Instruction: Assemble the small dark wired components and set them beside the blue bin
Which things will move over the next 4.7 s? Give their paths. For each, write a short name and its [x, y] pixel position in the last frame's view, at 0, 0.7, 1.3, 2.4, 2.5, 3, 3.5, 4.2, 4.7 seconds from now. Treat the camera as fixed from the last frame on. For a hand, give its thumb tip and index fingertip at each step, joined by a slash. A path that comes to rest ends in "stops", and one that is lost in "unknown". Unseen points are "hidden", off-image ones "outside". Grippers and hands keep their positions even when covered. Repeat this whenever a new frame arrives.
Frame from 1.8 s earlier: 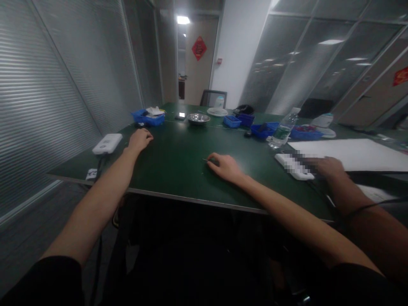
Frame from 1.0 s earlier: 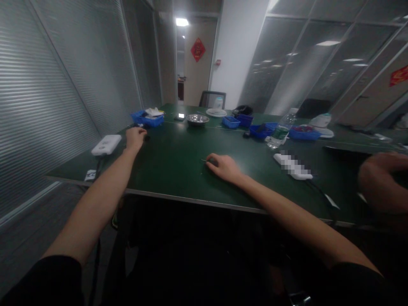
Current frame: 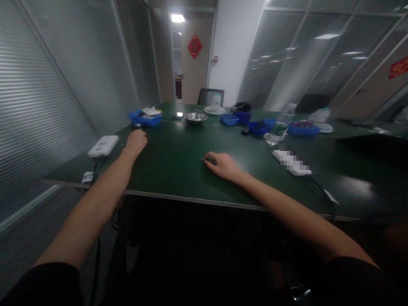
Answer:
small screwdriver: [210, 160] [210, 161] [209, 160] [211, 165] [210, 165] [209, 169] [206, 169] [206, 161] [206, 162]
small black component: [144, 135] [143, 136] [143, 137] [142, 135] [142, 135] [142, 135] [143, 136] [192, 158] [194, 160]
right hand: [206, 163]/[205, 160] [206, 163]/[205, 159] [207, 161]/[206, 159] [217, 155]/[210, 148] [217, 156]/[209, 148] [212, 156]/[208, 154] [203, 162]/[209, 168] [204, 164]/[205, 160] [203, 165]/[204, 162]

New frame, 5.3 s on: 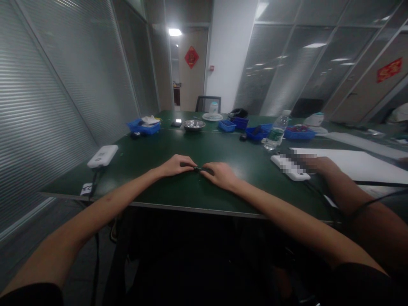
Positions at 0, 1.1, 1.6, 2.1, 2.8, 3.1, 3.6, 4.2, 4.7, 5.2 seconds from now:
small screwdriver: [206, 169] [206, 169] [208, 167] [205, 169] [213, 161] stops
small black component: [194, 168] [195, 168] [194, 167] [195, 167] [199, 162] [204, 165] [142, 147] [135, 146] stops
left hand: [194, 170]/[198, 168] [195, 171]/[200, 165] [194, 171]/[200, 163] [194, 171]/[201, 162] [197, 165]/[200, 162] [200, 166]/[206, 163] [142, 149]/[144, 146] [134, 149]/[136, 144] stops
right hand: [202, 173]/[201, 170] [202, 173]/[200, 169] [204, 169]/[202, 167] [202, 172]/[200, 170] [208, 161]/[207, 161] [210, 159]/[209, 159] [209, 160]/[208, 161] stops

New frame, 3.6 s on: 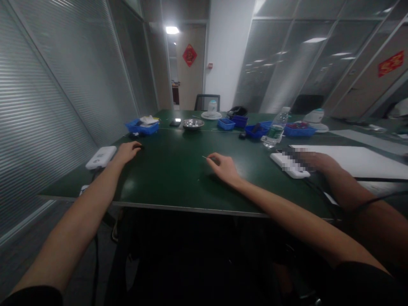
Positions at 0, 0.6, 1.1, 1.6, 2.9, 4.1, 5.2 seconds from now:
small screwdriver: [212, 160] [211, 161] [212, 162] [212, 161] [211, 163] [208, 165] [208, 167]
small black component: [140, 148] [134, 146] [133, 148] [133, 147] [131, 146] [174, 154] [194, 166]
left hand: [141, 149]/[143, 147] [132, 150]/[134, 145] [134, 147]/[135, 146] [134, 147]/[135, 145] [129, 147]/[131, 144] [172, 156]/[175, 154] [193, 167]/[197, 166]
right hand: [208, 160]/[207, 160] [207, 161]/[206, 161] [207, 161]/[206, 162] [207, 162]/[206, 162] [207, 163]/[206, 163] [205, 167]/[203, 165] [206, 170]/[204, 168]

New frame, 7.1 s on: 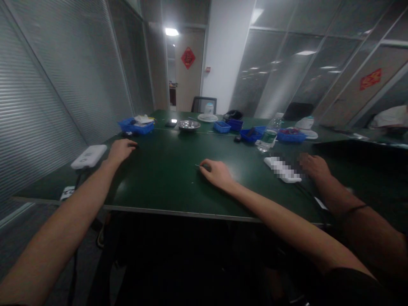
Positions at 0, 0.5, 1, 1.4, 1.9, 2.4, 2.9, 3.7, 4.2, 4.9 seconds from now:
small black component: [135, 147] [135, 146] [135, 146] [133, 147] [130, 147] [187, 168] [186, 168] [188, 170] [187, 168] [155, 149]
left hand: [134, 148]/[137, 145] [133, 150]/[138, 147] [135, 148]/[138, 147] [135, 146]/[136, 146] [131, 148]/[131, 145] [184, 169]/[188, 167] [184, 169]/[189, 167] [186, 172]/[191, 170] [184, 169]/[190, 166] [153, 151]/[154, 148]

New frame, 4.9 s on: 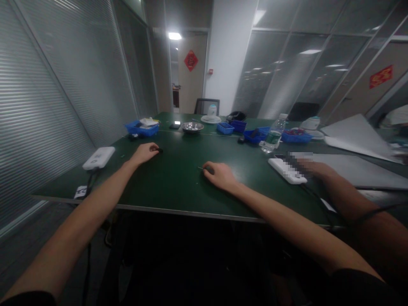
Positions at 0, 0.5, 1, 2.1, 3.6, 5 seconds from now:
small black component: [160, 150] [138, 147] [138, 148] [190, 168] [193, 170] [141, 147]
left hand: [158, 153]/[159, 150] [137, 149]/[137, 146] [139, 150]/[140, 148] [187, 168]/[190, 166] [190, 171]/[194, 170] [142, 149]/[145, 147]

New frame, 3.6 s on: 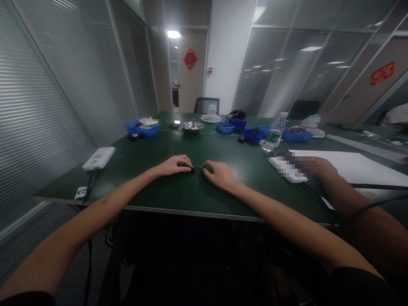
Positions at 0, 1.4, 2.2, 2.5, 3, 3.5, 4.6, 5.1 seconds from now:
small black component: [193, 170] [141, 147] [137, 145] [136, 148] [133, 148] [134, 147] [191, 170] [194, 171]
left hand: [190, 170]/[194, 169] [142, 149]/[145, 147] [138, 148]/[140, 144] [135, 148]/[139, 146] [133, 148]/[135, 145] [136, 148]/[137, 148] [190, 171]/[194, 167] [192, 174]/[197, 170]
right hand: [204, 170]/[203, 167] [204, 171]/[204, 168] [204, 171]/[204, 168] [204, 171]/[204, 168] [204, 171]/[203, 169] [204, 171]/[203, 169] [201, 175]/[198, 171] [200, 175]/[195, 171]

